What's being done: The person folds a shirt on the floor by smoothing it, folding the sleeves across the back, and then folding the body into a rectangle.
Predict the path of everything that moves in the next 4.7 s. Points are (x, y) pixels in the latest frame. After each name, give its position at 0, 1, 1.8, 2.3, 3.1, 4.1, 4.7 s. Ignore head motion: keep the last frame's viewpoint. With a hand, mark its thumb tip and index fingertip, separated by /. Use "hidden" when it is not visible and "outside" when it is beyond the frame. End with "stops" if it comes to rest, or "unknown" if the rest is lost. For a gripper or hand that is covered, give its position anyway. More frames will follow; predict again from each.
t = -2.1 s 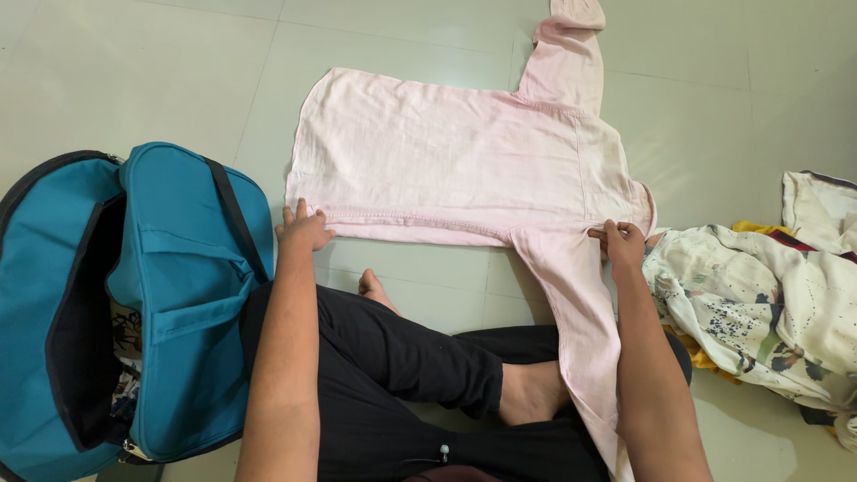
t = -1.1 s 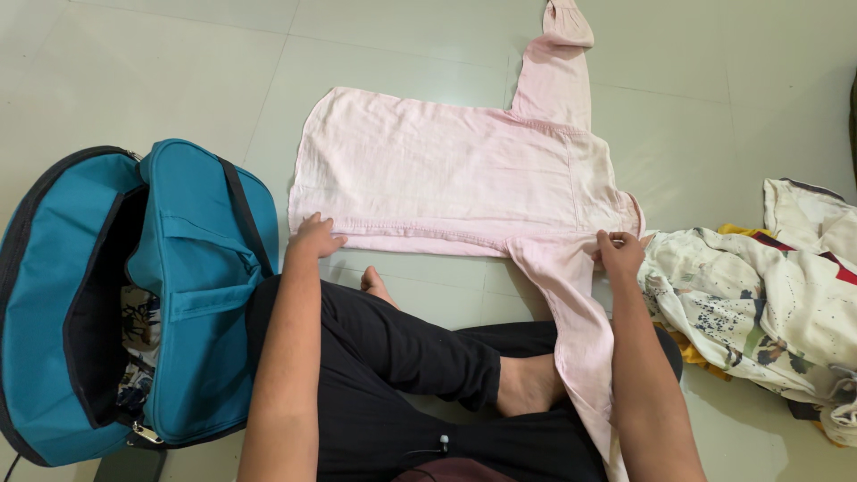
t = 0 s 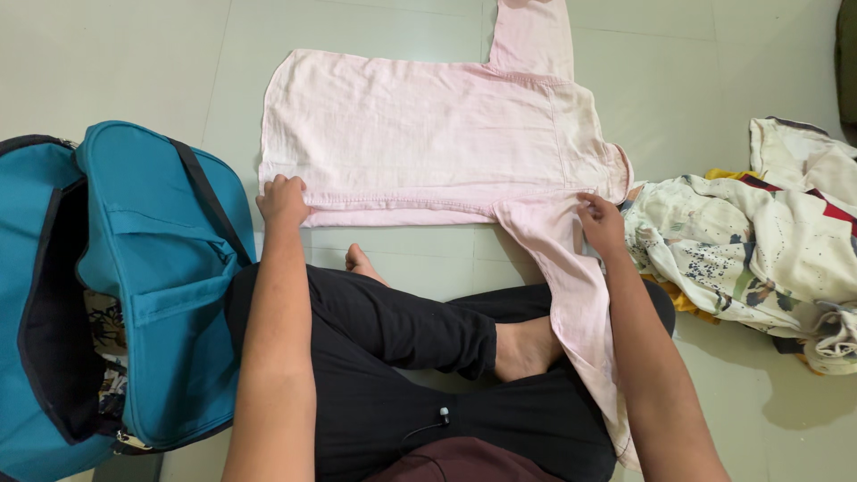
left hand: (313, 213)/(301, 188) (314, 187)/(300, 178) (319, 213)/(289, 184) (326, 183)/(310, 172) (325, 191)/(305, 172) (328, 206)/(296, 171) (337, 215)/(311, 179)
right hand: (579, 209)/(581, 197) (583, 204)/(583, 190) (575, 206)/(576, 202) (590, 196)/(581, 187) (596, 194)/(600, 183) (562, 218)/(559, 199) (643, 246)/(648, 242)

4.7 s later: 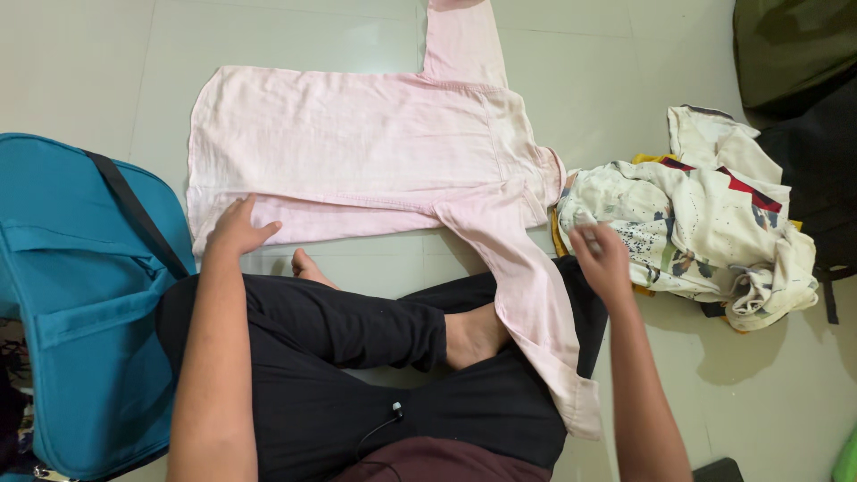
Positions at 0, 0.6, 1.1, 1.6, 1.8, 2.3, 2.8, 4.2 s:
left hand: (279, 228)/(248, 193) (343, 248)/(319, 209) (421, 300)/(416, 276) (509, 382)/(509, 357) (544, 465)/(570, 383) (468, 334)/(458, 297) (319, 222)/(314, 235) (238, 186)/(239, 191)
right hand: (573, 234)/(578, 230) (579, 420)/(587, 394) (578, 429)/(597, 419) (578, 414)/(563, 402) (570, 373)/(554, 353) (508, 331)/(475, 308) (541, 185)/(532, 186) (513, 165)/(509, 172)

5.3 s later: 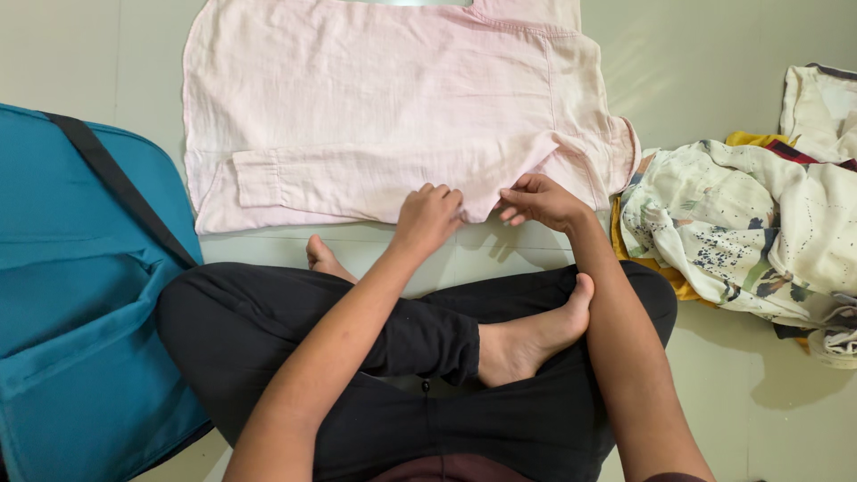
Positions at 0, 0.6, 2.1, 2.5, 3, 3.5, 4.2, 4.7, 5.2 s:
pale pink long-sleeved shirt: (408, 112) (410, 111) (421, 111) (420, 129) (422, 131) (426, 135) (427, 140) (425, 136) (421, 136)
left hand: (456, 218)/(455, 205) (443, 205)/(450, 202) (441, 213)/(430, 164) (450, 231)/(434, 165) (434, 213)/(404, 154) (431, 218)/(404, 150) (434, 218)/(404, 150) (437, 216)/(409, 149) (440, 187)/(411, 141)
right hand: (506, 192)/(500, 198) (497, 189)/(488, 194) (526, 190)/(523, 173) (533, 181)/(536, 177) (526, 200)/(529, 166) (614, 146)/(616, 136) (606, 141)/(624, 134) (628, 154)/(648, 148) (530, 148)/(542, 106)

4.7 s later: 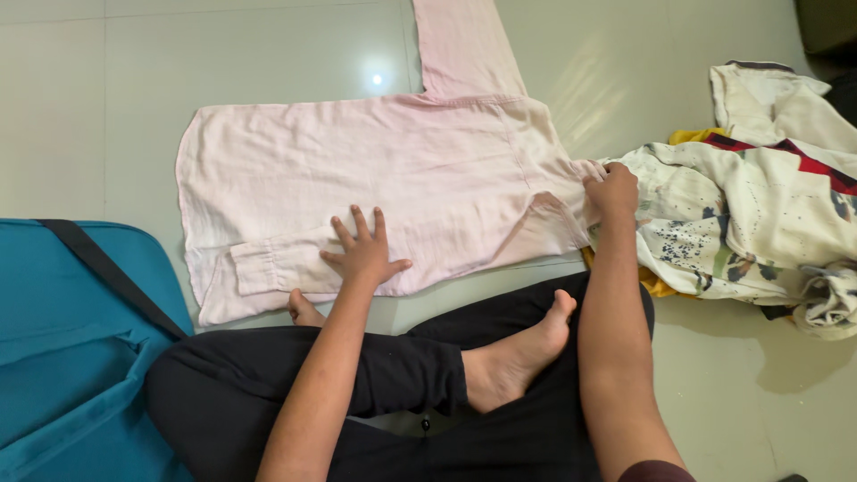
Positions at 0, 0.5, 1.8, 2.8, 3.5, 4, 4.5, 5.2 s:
left hand: (412, 266)/(377, 208) (411, 239)/(378, 201) (399, 225)/(362, 193) (415, 305)/(397, 247) (432, 278)/(403, 251) (333, 228)/(318, 216) (342, 248)/(329, 218) (309, 215)/(295, 203)
right hand: (585, 179)/(604, 171) (490, 189)/(492, 150) (517, 182)/(535, 156) (512, 240)/(514, 213) (487, 249)/(491, 215) (502, 212)/(516, 173) (500, 226)/(501, 210) (511, 203)/(514, 197)

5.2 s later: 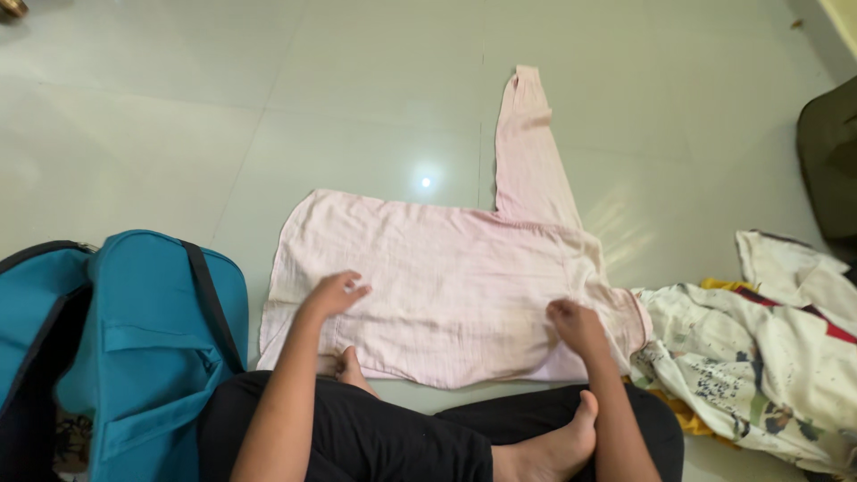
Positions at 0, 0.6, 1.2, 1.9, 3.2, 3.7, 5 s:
pale pink long-sleeved shirt: (449, 292) (447, 297) (446, 292) (441, 288) (445, 302) (448, 320) (448, 320)
left hand: (369, 289)/(357, 277) (307, 248)/(281, 229) (308, 228)/(299, 227) (310, 217)/(313, 218) (277, 253)/(273, 250) (290, 303)/(277, 281) (482, 323)/(477, 291)
right hand: (551, 309)/(554, 305) (574, 259)/(589, 245) (580, 225)/(584, 223) (576, 226)/(583, 239) (619, 276)/(622, 277) (605, 307)/(608, 295) (557, 269)/(562, 260)

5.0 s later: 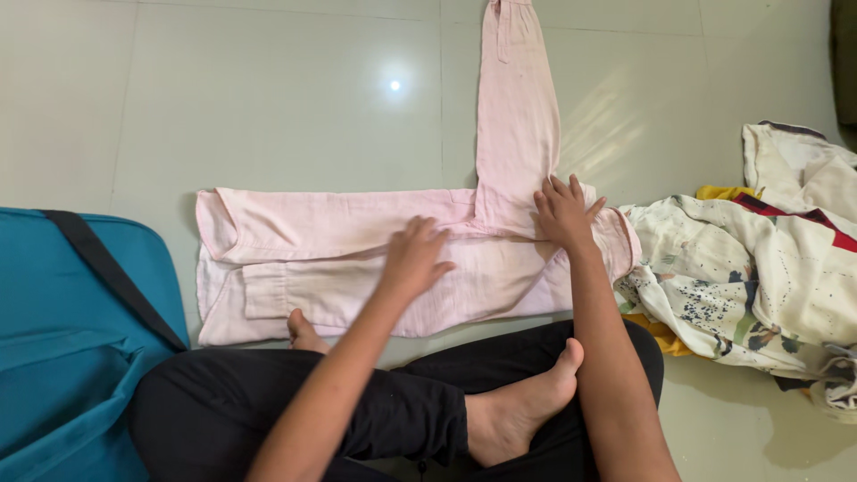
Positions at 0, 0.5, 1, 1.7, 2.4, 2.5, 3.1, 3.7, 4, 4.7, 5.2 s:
left hand: (452, 266)/(446, 229) (495, 282)/(489, 235) (492, 282)/(486, 243) (482, 252)/(478, 234) (459, 247)/(426, 200) (457, 258)/(433, 209) (435, 231)/(425, 228) (398, 200)/(395, 198) (320, 216)/(293, 188) (307, 238)/(302, 217) (288, 236)/(278, 216)
right hand: (538, 195)/(543, 182) (541, 189)/(549, 187) (535, 140)/(547, 130) (513, 78)/(521, 62) (473, 297)/(469, 269) (482, 285)/(478, 262) (523, 213)/(513, 199) (558, 202)/(527, 199) (560, 205)/(527, 209) (544, 210)/(544, 209) (524, 239)/(526, 232)

